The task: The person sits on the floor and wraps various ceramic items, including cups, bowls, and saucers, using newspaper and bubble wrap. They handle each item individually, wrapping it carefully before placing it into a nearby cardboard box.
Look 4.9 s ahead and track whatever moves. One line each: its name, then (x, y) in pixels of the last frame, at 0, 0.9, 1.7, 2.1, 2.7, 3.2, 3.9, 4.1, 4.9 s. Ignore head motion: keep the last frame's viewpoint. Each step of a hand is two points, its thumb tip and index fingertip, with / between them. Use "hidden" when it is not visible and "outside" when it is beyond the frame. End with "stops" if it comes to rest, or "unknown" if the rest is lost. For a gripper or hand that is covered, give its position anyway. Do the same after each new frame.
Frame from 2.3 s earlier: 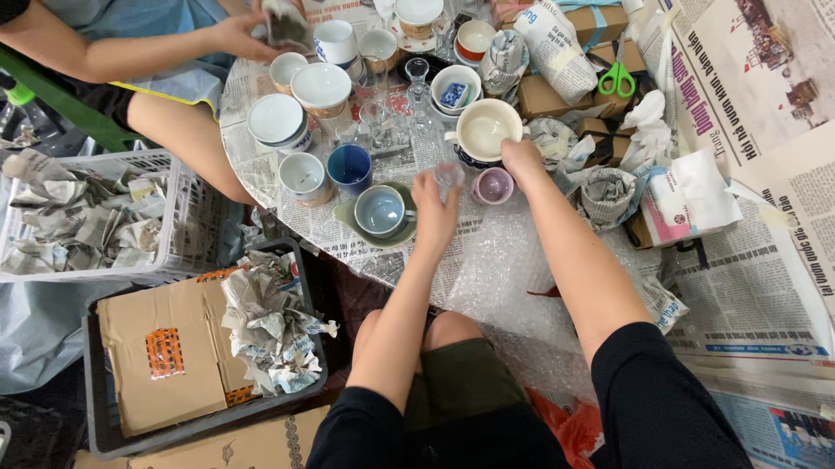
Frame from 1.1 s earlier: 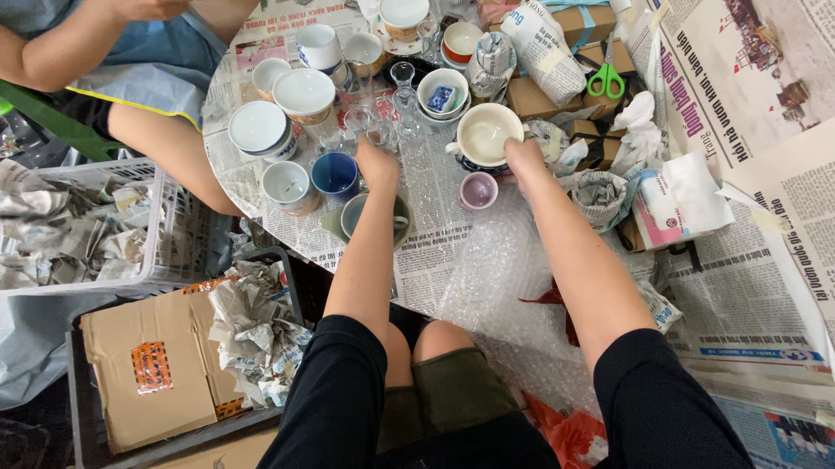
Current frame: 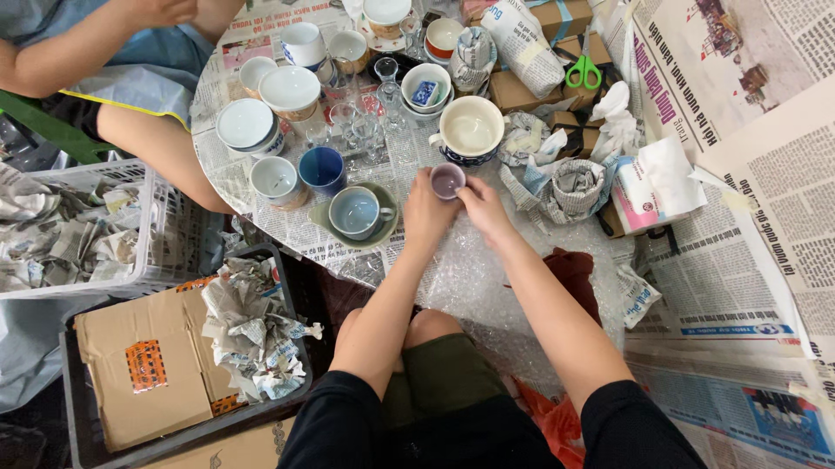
cream mug with dark blue pattern: (471, 130) (466, 142) (455, 145) stops
pink cup: (447, 181) (405, 138) (394, 146) stops
newspaper-wrapped cup: (574, 189) (574, 189) (567, 190) (582, 183) (504, 276) (473, 278) (441, 280) (449, 270) (410, 189)
small crumpled newspaper wad: (574, 181) (574, 181) (569, 182) (584, 183) (507, 281) (498, 299) (493, 254) (481, 260) (490, 178)
left hand: (462, 195)/(432, 170) (420, 145)/(381, 128) (485, 228)/(478, 213) (494, 245)/(489, 230) (458, 240)/(484, 230) (453, 247)/(454, 220) (410, 239)/(456, 237) (417, 234)/(456, 233) (423, 185)/(398, 171)
right hand: (455, 181)/(453, 171) (463, 156)/(485, 145) (552, 185)/(577, 146) (546, 194)/(594, 154) (484, 283)/(512, 237) (478, 277)/(484, 253) (501, 240)/(519, 223) (469, 251)/(478, 221) (479, 177)/(496, 157)

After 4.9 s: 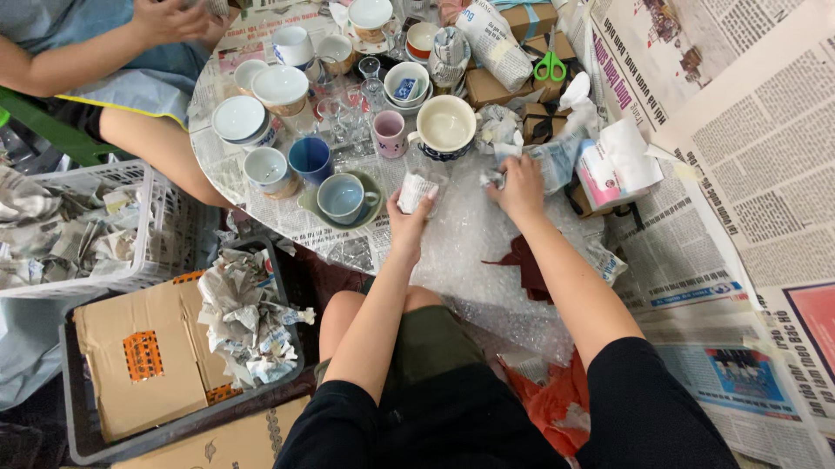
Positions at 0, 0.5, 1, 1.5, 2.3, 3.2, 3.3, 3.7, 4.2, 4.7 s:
small crumpled newspaper wad: (493, 179) (576, 169) (513, 220) (455, 231) (447, 260) (467, 270) (458, 272) (451, 230) (440, 229) (449, 220)
newspaper sheet with blue print: (555, 162) (557, 155) (510, 181) (499, 203) (483, 212) (498, 201) (498, 201) (499, 200) (507, 211) (479, 212)
left hand: (429, 192)/(405, 180) (435, 203)/(397, 186) (431, 234)/(388, 214) (460, 236)/(459, 228) (424, 238)/(421, 227) (462, 252)/(464, 244) (442, 247)/(453, 249) (462, 237)/(442, 215) (463, 243)/(448, 236) (473, 242)/(439, 202)
right hand: (484, 183)/(500, 162) (553, 168)/(583, 151) (495, 225)/(509, 207) (462, 261)/(459, 243) (536, 190)/(532, 164) (472, 269)/(467, 256) (472, 264)/(466, 252) (506, 205)/(513, 200) (485, 219)/(503, 209) (496, 188)/(489, 183)

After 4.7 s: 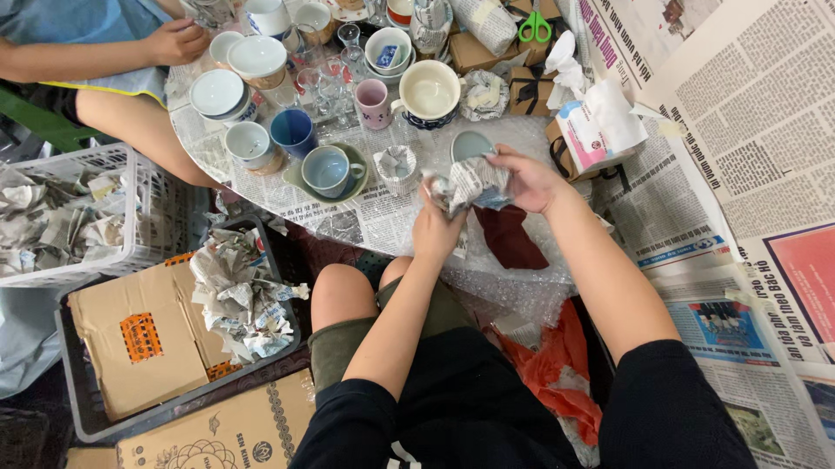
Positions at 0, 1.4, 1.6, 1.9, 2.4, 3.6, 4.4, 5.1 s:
newspaper sheet with blue print: (472, 184) (440, 215) (439, 213) (428, 201) (354, 212) (286, 279) (235, 283) (235, 283)
small pale green bowl: (471, 147) (471, 147) (471, 147) (471, 147) (471, 147) (471, 147) (471, 147) (478, 199)
left hand: (467, 215)/(432, 176) (414, 200)/(415, 187) (405, 204)/(402, 183) (429, 220)/(420, 195) (330, 270)/(319, 254) (346, 282)/(337, 288) (335, 244)/(328, 229) (445, 193)/(463, 184)
right hand: (488, 158)/(481, 154) (442, 227)/(441, 200) (459, 232)/(450, 212) (446, 209)/(454, 185) (377, 218)/(392, 187) (445, 217)/(433, 211) (562, 167)/(575, 153) (496, 200)/(498, 190)

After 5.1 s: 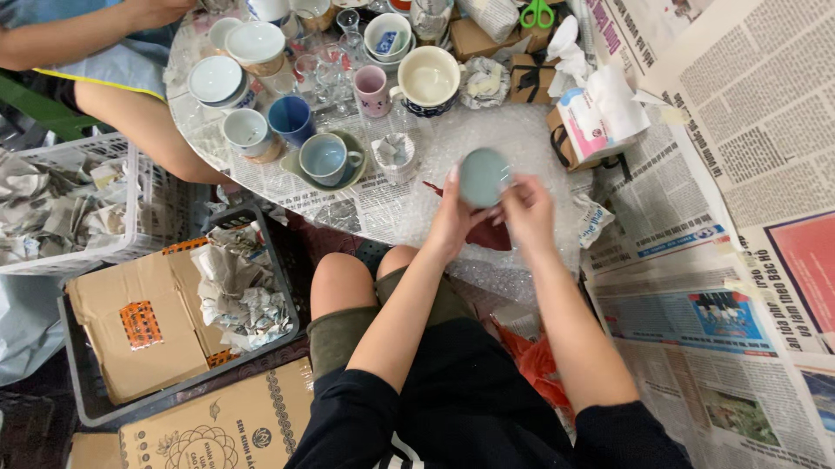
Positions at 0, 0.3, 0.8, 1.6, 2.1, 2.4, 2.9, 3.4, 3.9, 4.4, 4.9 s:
small pale green bowl: (484, 177) (442, 199) (451, 201) (457, 198) (460, 205) (457, 200) (456, 205) (456, 203) (455, 218) (463, 236) (444, 247)
maroon cloth: (488, 229) (484, 209) (534, 185) (461, 207) (474, 207) (467, 225) (468, 235) (480, 235) (471, 191) (473, 262) (488, 198)
left hand: (450, 177)/(469, 169) (410, 187)/(445, 175) (416, 189)/(447, 177) (429, 192)/(453, 172) (439, 190)/(457, 169) (434, 195)/(456, 174) (435, 199)/(456, 178) (431, 194)/(448, 173) (427, 200)/(432, 189) (461, 211)/(466, 177) (481, 240)/(440, 181)
right hand: (502, 184)/(505, 175) (489, 208)/(511, 181) (540, 179)/(551, 177) (458, 217)/(462, 199) (469, 210)/(476, 196) (455, 222)/(453, 209) (456, 217)/(461, 211) (473, 202)/(480, 203) (468, 220)/(473, 193) (472, 217)/(467, 195) (507, 241)/(482, 204)

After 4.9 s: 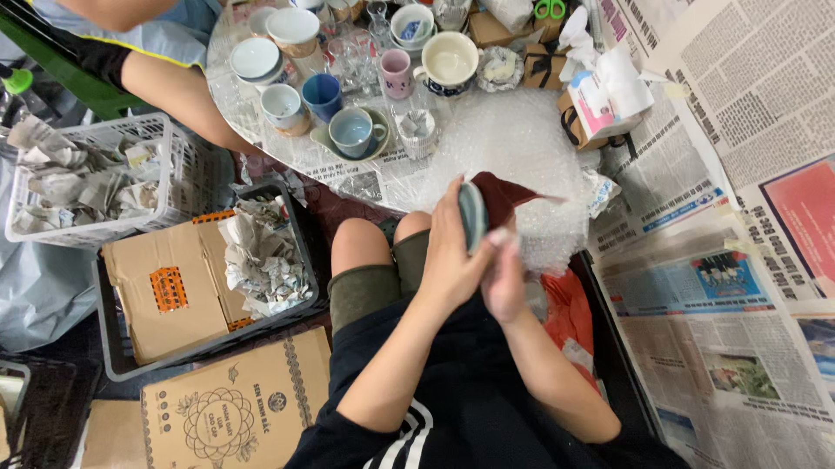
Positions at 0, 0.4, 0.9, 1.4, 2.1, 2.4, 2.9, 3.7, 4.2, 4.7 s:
small pale green bowl: (471, 216) (463, 204) hidden hidden (477, 222) (468, 203) (435, 220) (430, 230) (431, 218) (458, 207)
maroon cloth: (500, 198) (507, 207) (488, 197) (469, 212) (426, 228) (509, 215) (470, 223) (451, 230) (454, 215) (490, 189)
left hand: (493, 237)/(454, 179) (469, 203)/(489, 192) (448, 205)/(461, 176) (427, 203)/(457, 184) (484, 233)/(470, 184) (440, 202)/(440, 172) (429, 190)/(459, 182) (415, 202)/(436, 180) (409, 201)/(435, 172) (438, 214)/(438, 190)
right hand: (518, 239)/(494, 203) (487, 249)/(486, 219) (470, 235)/(473, 205) (453, 246)/(453, 222) (493, 215)/(475, 190) (495, 212)/(507, 186) (453, 257)/(456, 241) (451, 247)/(448, 232) (453, 242)/(456, 228) (479, 210)/(493, 178)

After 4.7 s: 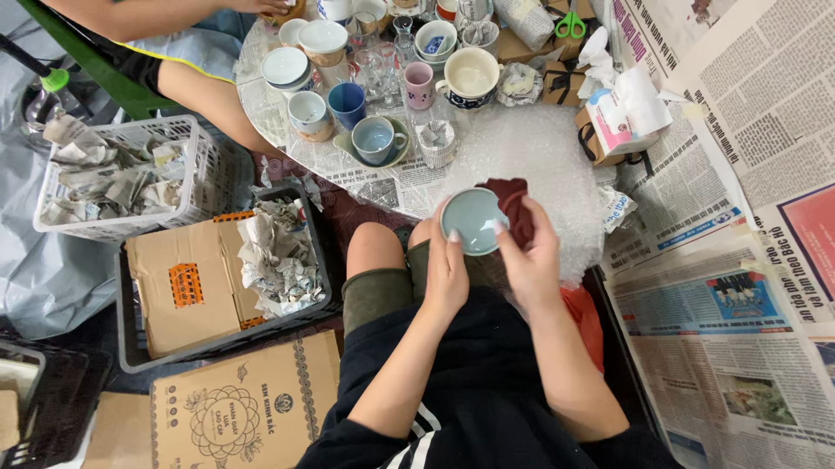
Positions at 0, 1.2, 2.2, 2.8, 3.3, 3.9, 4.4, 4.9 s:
newspaper-wrapped cup: (436, 141) (436, 141) (436, 141) (436, 141) (436, 141) (436, 141) (438, 170) (503, 213)
small pale green bowl: (474, 221) (479, 216) (438, 203) (353, 120) (351, 122) (351, 111) stops
maroon cloth: (511, 206) (502, 245) (546, 206) (561, 209) stops
left hand: (454, 227)/(454, 204) (463, 213)/(463, 205) (432, 213)/(447, 236) (350, 136)/(366, 157) (354, 139)/(363, 176) (411, 187)/(406, 215) (430, 189)/(437, 217) (463, 235)/(455, 255)
right hand: (494, 225)/(509, 194) (492, 215)/(498, 214) (516, 216)/(520, 208) (384, 139)/(385, 127) (377, 138)/(376, 128) (468, 157)/(461, 151) (440, 216)/(449, 170) (470, 257)/(498, 202)

